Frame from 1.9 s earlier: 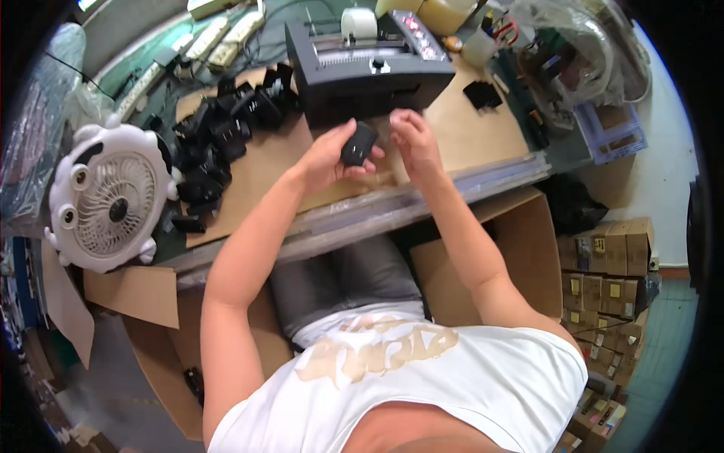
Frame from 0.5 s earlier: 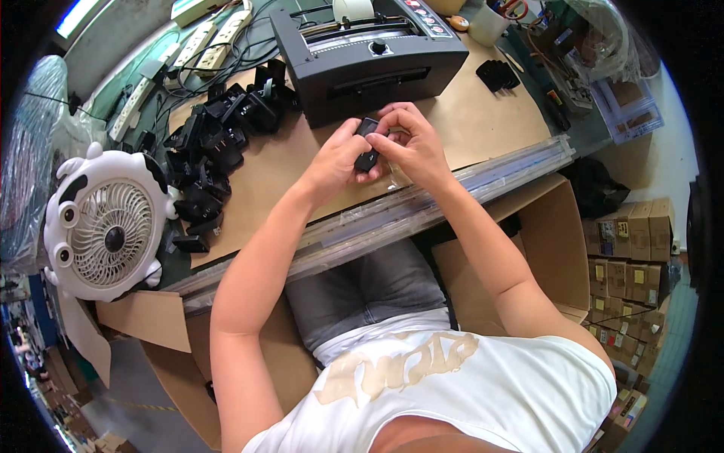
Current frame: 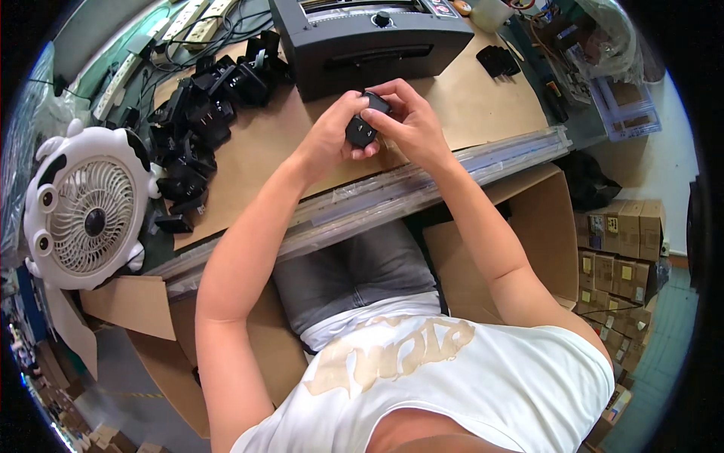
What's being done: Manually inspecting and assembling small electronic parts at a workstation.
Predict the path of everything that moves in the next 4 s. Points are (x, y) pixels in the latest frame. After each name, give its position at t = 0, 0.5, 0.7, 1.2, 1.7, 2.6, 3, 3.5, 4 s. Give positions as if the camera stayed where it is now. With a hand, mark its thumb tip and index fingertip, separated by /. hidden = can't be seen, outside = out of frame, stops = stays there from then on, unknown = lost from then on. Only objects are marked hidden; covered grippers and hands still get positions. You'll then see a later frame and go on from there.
black power adapter: (366, 121) (366, 117) (357, 130) (458, 102) (485, 58) (478, 55) (482, 64) stops
black power adapter: hidden hidden hidden hidden hidden (231, 104) (334, 120) (362, 116) (364, 111)
clear film piece: hidden hidden hidden hidden hidden hidden hidden (422, 54) (383, 90)
left hand: (365, 99)/(379, 107) (346, 81)/(376, 108) (340, 85)/(371, 110) (365, 98)/(381, 120) (385, 137)/(386, 145) (241, 123)/(238, 116) (342, 101)/(343, 102) (358, 102)/(368, 109) (353, 87)/(373, 107)
right hand: (370, 116)/(372, 102) (383, 113)/(377, 93) (386, 135)/(368, 119) (471, 106)/(471, 100) (492, 61)/(494, 58) (475, 51)/(477, 49) (447, 25)/(445, 8) (436, 54)/(435, 57) (389, 77)/(391, 86)

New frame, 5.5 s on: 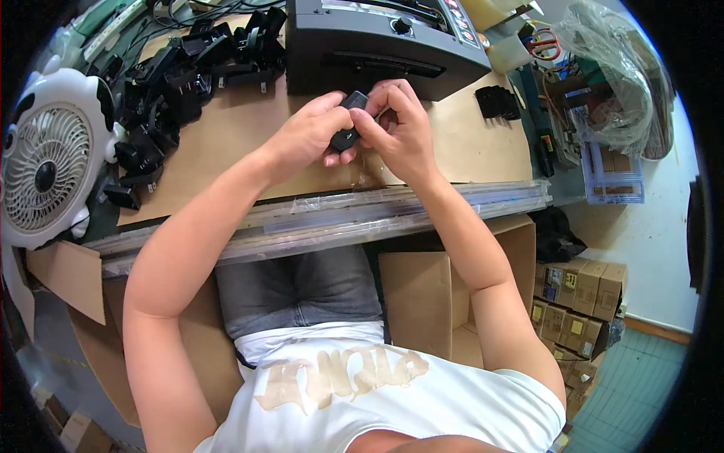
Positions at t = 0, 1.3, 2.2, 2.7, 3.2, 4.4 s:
black power adapter: (350, 121) (348, 124) (484, 100) (483, 102) stops
black power adapter: hidden hidden (276, 96) (348, 149) (321, 126) (346, 115)
clear film piece: hidden hidden hidden hidden (398, 73) (353, 105)
left hand: (352, 118)/(363, 122) (340, 81)/(369, 116) (282, 106)/(274, 100) (342, 165)/(352, 136) (303, 135)/(320, 113) (341, 94)/(366, 112)
right hand: (355, 119)/(369, 118) (368, 117)/(364, 92) (489, 99)/(498, 109) (462, 45)/(465, 39) (414, 76)/(412, 80) (365, 105)/(366, 114)

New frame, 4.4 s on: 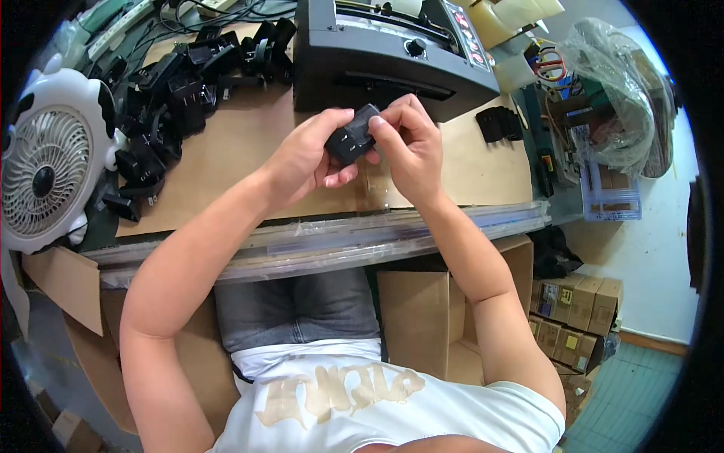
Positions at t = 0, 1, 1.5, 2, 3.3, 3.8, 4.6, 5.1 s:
black power adapter: (354, 135) (360, 130) (358, 140) (352, 131) (481, 118) (482, 121) (485, 126) (485, 126)
black power adapter: hidden hidden hidden hidden (259, 53) (277, 70) (353, 170) (339, 121)
clear film piece: hidden hidden hidden hidden hidden hidden (409, 91) (376, 140)
left hand: (351, 113)/(375, 133) (350, 125)/(359, 131) (359, 114)/(368, 131) (349, 101)/(359, 128) (266, 74)/(260, 68) (258, 58)/(269, 53) (355, 171)/(376, 141) (343, 145)/(328, 137)
right hand: (374, 125)/(374, 135) (366, 126)/(375, 110) (369, 123)/(363, 108) (372, 118)/(357, 111) (488, 123)/(498, 129) (478, 78)/(482, 63) (431, 93)/(427, 98) (394, 135)/(394, 135)

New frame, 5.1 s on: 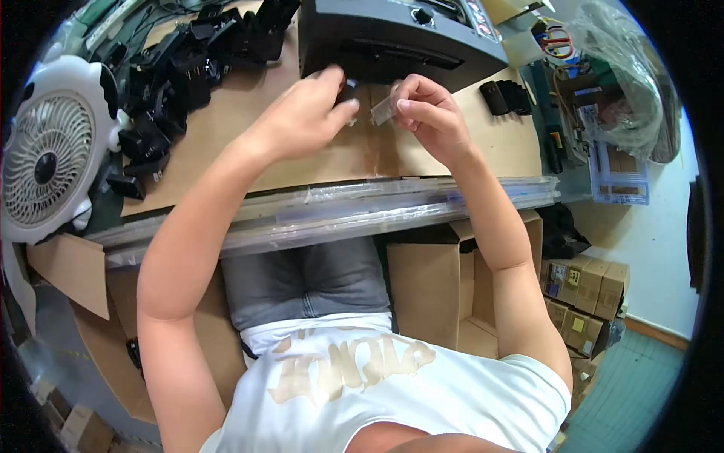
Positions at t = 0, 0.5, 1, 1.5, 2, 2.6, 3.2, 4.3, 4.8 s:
black power adapter: (345, 93) (359, 112) (359, 122) (359, 121) (363, 122) (370, 128) (359, 120) (481, 102) (489, 101)
black power adapter: hidden hidden hidden hidden hidden hidden hidden (245, 39) (263, 27)
clear film piece: (384, 110) (378, 103) (364, 116) (365, 109) (371, 110) (381, 116) (366, 113) hidden hidden
left hand: (350, 117)/(334, 109) (362, 81)/(374, 106) (367, 92)/(382, 116) (356, 122)/(377, 112) (361, 117)/(378, 114) (379, 90)/(393, 125) (365, 72)/(383, 114) (261, 67)/(259, 47) (271, 41)/(266, 31)
right hand: (402, 105)/(402, 105) (398, 104)/(396, 108) (382, 111)/(384, 119) (378, 113)/(383, 121) (376, 112)/(380, 95) (370, 119)/(378, 102) (382, 106)/(378, 117) (489, 114)/(493, 108) (501, 75)/(506, 66)

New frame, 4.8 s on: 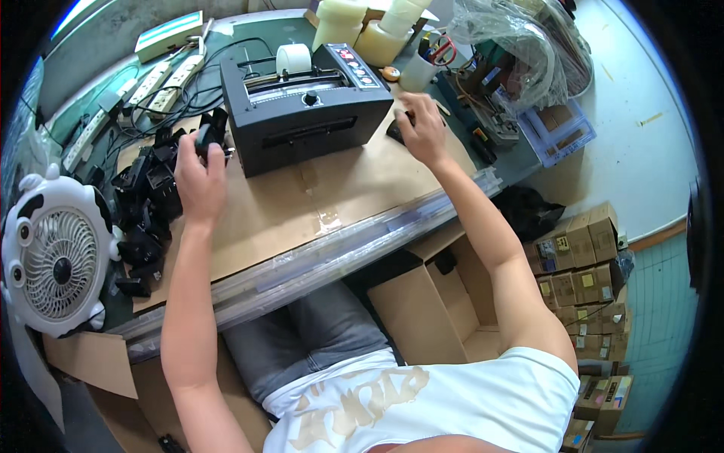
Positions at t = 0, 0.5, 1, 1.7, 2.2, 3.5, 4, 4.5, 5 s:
black power adapter: (207, 140) (291, 194) (289, 195) (289, 191) (290, 190) (292, 191) (324, 192) (404, 136) (396, 136)
black power adapter: hidden (197, 209) (197, 209) (197, 209) (197, 209) (197, 209) (197, 209) (199, 206) (301, 219)
clear film piece: hidden hidden (318, 142) (292, 182) (291, 176) (298, 183) hidden hidden hidden
left hand: (216, 151)/(210, 144) (295, 179)/(300, 183) (288, 167)/(300, 185) (285, 165)/(304, 184) (290, 187)/(301, 183) (274, 154)/(305, 180) (295, 163)/(314, 192) (201, 217)/(206, 206) (290, 234)/(286, 221)
right hand: (400, 108)/(403, 98) (374, 101)/(375, 95) (329, 138)/(328, 144) (299, 180)/(304, 185) (298, 184)/(302, 179) (303, 171)/(296, 169) (345, 187)/(335, 176) (411, 144)/(416, 143) (399, 115)/(402, 105)

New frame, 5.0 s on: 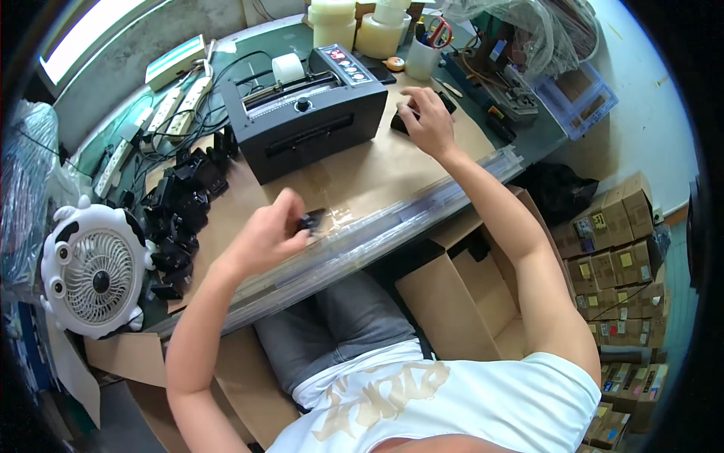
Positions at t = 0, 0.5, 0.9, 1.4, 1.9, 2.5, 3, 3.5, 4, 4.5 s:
black power adapter: (309, 221) (316, 202) (319, 191) (307, 183) (305, 180) (307, 181) (307, 181) (309, 180) stops
clear film piece: hidden hidden (327, 132) (315, 163) (310, 173) (310, 172) (311, 171) (312, 173) stops
left hand: (301, 235)/(296, 224) (312, 214)/(317, 193) (322, 198)/(326, 187) (297, 169)/(317, 177) (291, 166)/(318, 173) (301, 180)/(316, 177) (300, 179)/(316, 179) (301, 180)/(317, 180) (305, 178)/(321, 178) (302, 169)/(323, 178)
right hand: (398, 105)/(400, 95) (367, 82)/(365, 78) (341, 125)/(338, 139) (327, 157)/(326, 164) (320, 172)/(322, 177) (319, 172)/(322, 178) (320, 164)/(326, 177) (320, 162)/(317, 158) (315, 177)/(314, 165) (318, 165)/(317, 172)

